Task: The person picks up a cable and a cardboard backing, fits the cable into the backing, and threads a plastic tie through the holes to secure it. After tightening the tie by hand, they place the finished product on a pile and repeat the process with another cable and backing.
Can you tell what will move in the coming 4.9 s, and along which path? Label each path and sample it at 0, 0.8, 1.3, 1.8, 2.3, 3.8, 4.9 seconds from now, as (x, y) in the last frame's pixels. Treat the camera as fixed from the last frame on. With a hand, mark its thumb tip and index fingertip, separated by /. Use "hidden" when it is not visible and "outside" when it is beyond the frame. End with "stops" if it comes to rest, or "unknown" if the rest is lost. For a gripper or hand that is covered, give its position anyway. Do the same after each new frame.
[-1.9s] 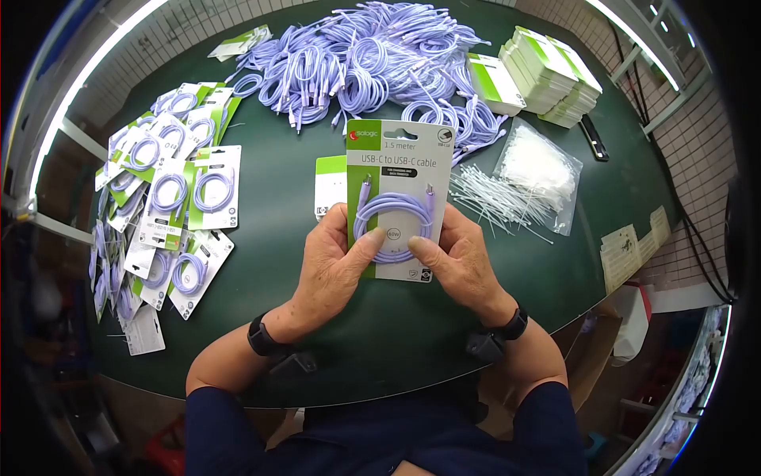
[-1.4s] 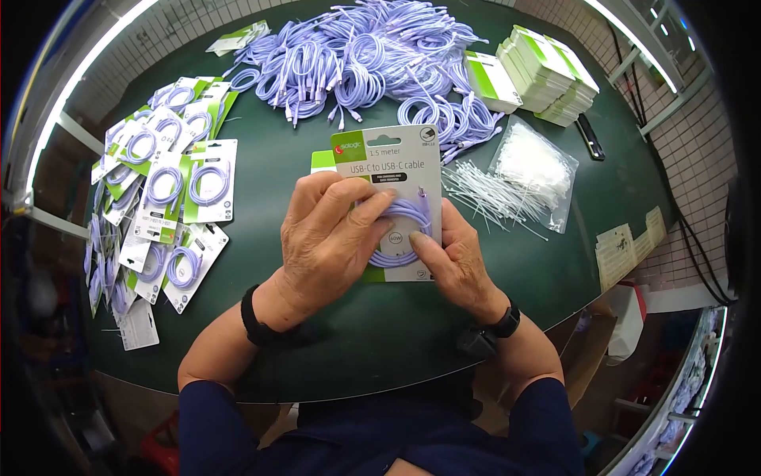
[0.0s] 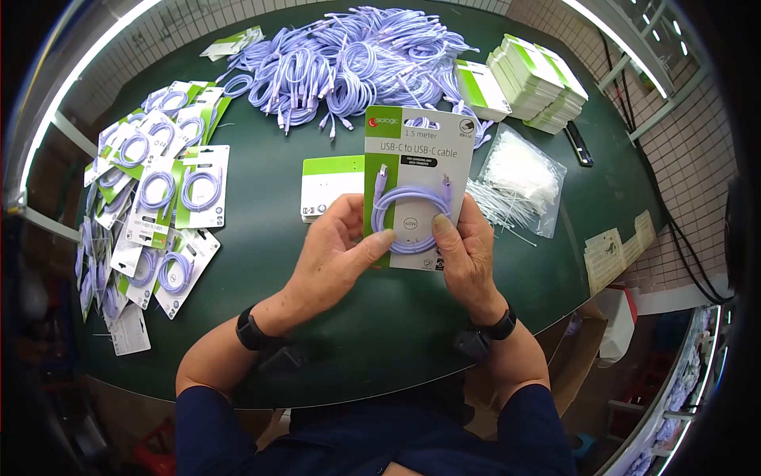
green and white backing card with purple cable attached: (415, 190) (385, 243) (386, 228) (369, 210) (365, 209) (369, 203) (356, 198)
white plastic zip tie: hidden hidden hidden hidden hidden (456, 216) (442, 268)
left hand: (392, 231)/(392, 209) (375, 249)/(388, 198) (383, 229)/(374, 192) (353, 202)/(357, 191) (342, 192)/(352, 182) (377, 232)/(381, 212) (368, 238)/(353, 228)
right hand: (435, 214)/(425, 194) (404, 256)/(416, 209) (409, 239)/(412, 215) (454, 202)/(458, 193) (455, 203)/(462, 202) (462, 194)/(460, 186) (410, 270)/(416, 256)

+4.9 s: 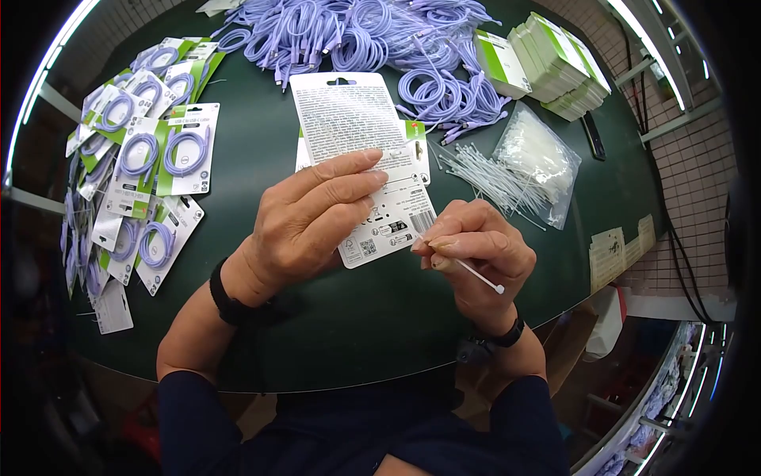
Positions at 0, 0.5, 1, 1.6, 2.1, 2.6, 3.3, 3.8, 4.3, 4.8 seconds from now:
green and white backing card with purple cable attached: (363, 169) (363, 169) (367, 185) (440, 329) (377, 240) (391, 249) (390, 224) (393, 227) (395, 229) (398, 246)
white plastic zip tie: (464, 264) (460, 259) (455, 282) (482, 282) (445, 264) (414, 248) (392, 250) (400, 255) (406, 271) (445, 196)
left hand: (374, 216)/(357, 206) (371, 216)/(358, 206) (379, 251)/(370, 243) (423, 340)/(416, 332) (367, 182)/(374, 181) (389, 221)/(390, 195) (376, 204)/(382, 167) (379, 208)/(385, 168) (381, 211)/(388, 173) (396, 226)/(402, 191)
right hand: (425, 263)/(435, 248) (419, 257)/(428, 245) (420, 260)/(423, 254) (446, 314)/(440, 299) (423, 235)/(425, 224) (409, 235)/(409, 231) (380, 284)/(398, 288) (381, 286)/(414, 289) (387, 268)/(406, 272) (422, 219)/(440, 206)

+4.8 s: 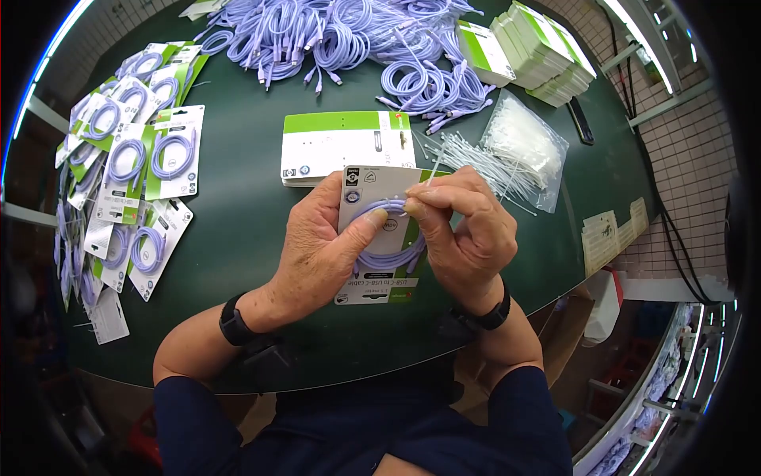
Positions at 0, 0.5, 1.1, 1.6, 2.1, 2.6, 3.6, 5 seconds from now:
green and white backing card with purple cable attached: (385, 234) (386, 232) (387, 229) (386, 229) (383, 230) (380, 231) (404, 249) (381, 198)
white plastic zip tie: (429, 181) (395, 226) (402, 229) (399, 233) (394, 231) (395, 224) (410, 242) (379, 161)
right hand: (407, 205)/(424, 190) (407, 228)/(402, 222) (405, 228)/(414, 227) (399, 223)/(407, 221) (398, 213)/(399, 205) (405, 217)/(400, 203) (417, 199)/(415, 202) (408, 187)/(391, 168)

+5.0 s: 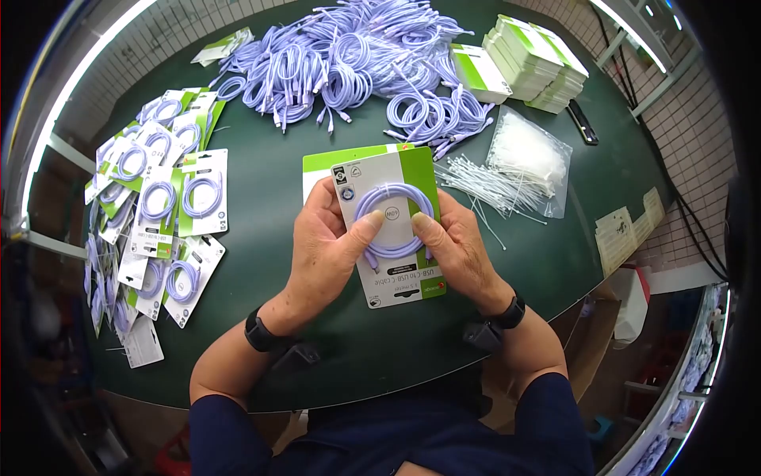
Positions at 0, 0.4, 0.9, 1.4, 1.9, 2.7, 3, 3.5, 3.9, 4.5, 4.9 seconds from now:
green and white backing card with purple cable attached: (391, 224) (403, 214) (403, 214) (409, 222) (302, 201) (187, 156) stops
white plastic zip tie: (386, 192) (404, 175) (406, 172) (405, 185) (285, 158) hidden hidden hidden hidden hidden hidden
coiled purple cable: hidden hidden hidden hidden hidden hidden (425, 109) (421, 83) (411, 179) (394, 182) (425, 198)
left hand: (381, 215)/(363, 173) (403, 251)/(403, 215) (397, 213)/(375, 173) (385, 215)/(397, 205) (270, 191)/(267, 161) (283, 114)/(281, 92) (435, 128)/(415, 120) (419, 95)/(402, 110) (394, 229)/(436, 198) (385, 227)/(407, 203) (409, 245)/(421, 220)
right hand: (412, 212)/(399, 197) (431, 204)/(414, 186) (428, 203)/(412, 187) (437, 208)/(412, 200) (427, 206)/(405, 205) (403, 224)/(394, 225) (400, 228)/(393, 226) (403, 234)/(395, 229) (457, 203)/(409, 199) (437, 226)/(409, 216) (429, 233)/(415, 215)

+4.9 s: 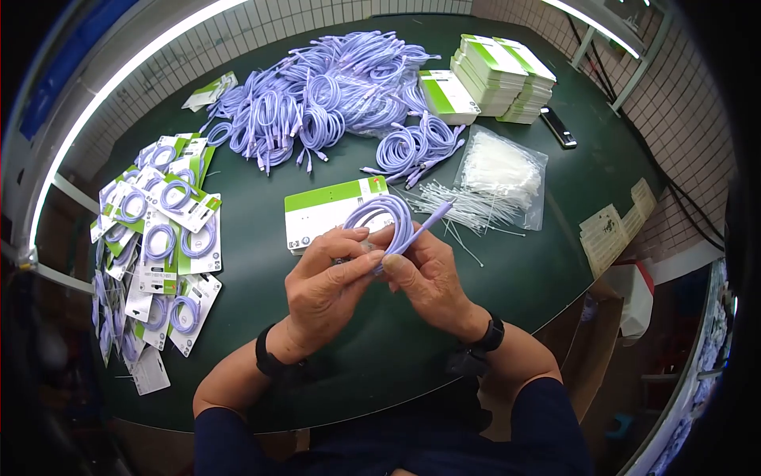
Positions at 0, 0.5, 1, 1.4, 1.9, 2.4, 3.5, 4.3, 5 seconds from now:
coiled purple cable: (380, 228) (345, 243) (341, 250) (350, 253) (355, 259) (356, 254) (354, 263) (355, 278) (358, 254)
left hand: (373, 271)/(377, 248) (338, 244)/(348, 248) (314, 233)/(336, 243) (298, 233)/(337, 216) (324, 240)/(350, 226) (353, 247)/(346, 210) (338, 233)/(353, 234) (345, 243)/(348, 256) (350, 245)/(347, 223)
right hand: (385, 259)/(374, 245) (363, 280)/(354, 270) (366, 253)/(350, 249) (378, 237)/(354, 223) (380, 238)/(365, 220) (377, 246)/(367, 217) (371, 244)/(355, 249) (362, 269)/(365, 288) (371, 253)/(377, 278)

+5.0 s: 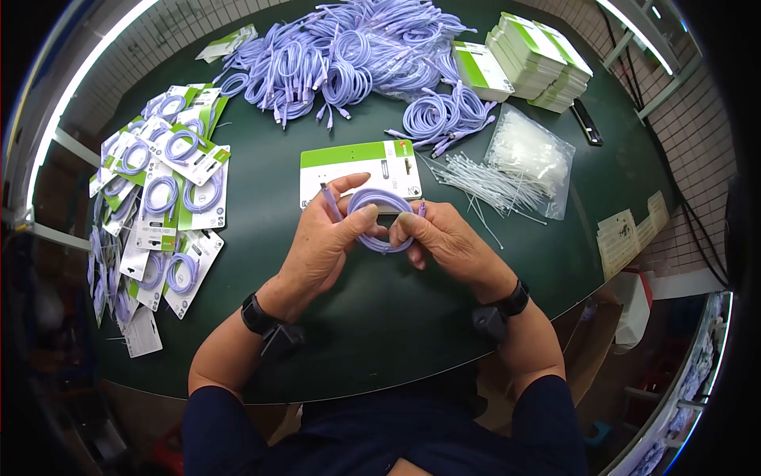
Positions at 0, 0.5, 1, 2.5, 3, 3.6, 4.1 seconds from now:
coiled purple cable: (380, 220) (384, 196) (383, 203) (380, 227) (379, 212) (428, 157) (444, 148)
left hand: (374, 209)/(371, 185) (421, 269)/(427, 195) (397, 249)/(413, 208) (361, 271)/(389, 265) (352, 257)/(386, 254) (359, 201)/(368, 136) (347, 189)/(356, 156)
right hand: (397, 221)/(398, 249) (414, 207)/(397, 228) (413, 203)/(406, 212) (411, 270)/(408, 263) (406, 256)/(400, 249) (430, 201)/(435, 187) (442, 187)/(449, 174)

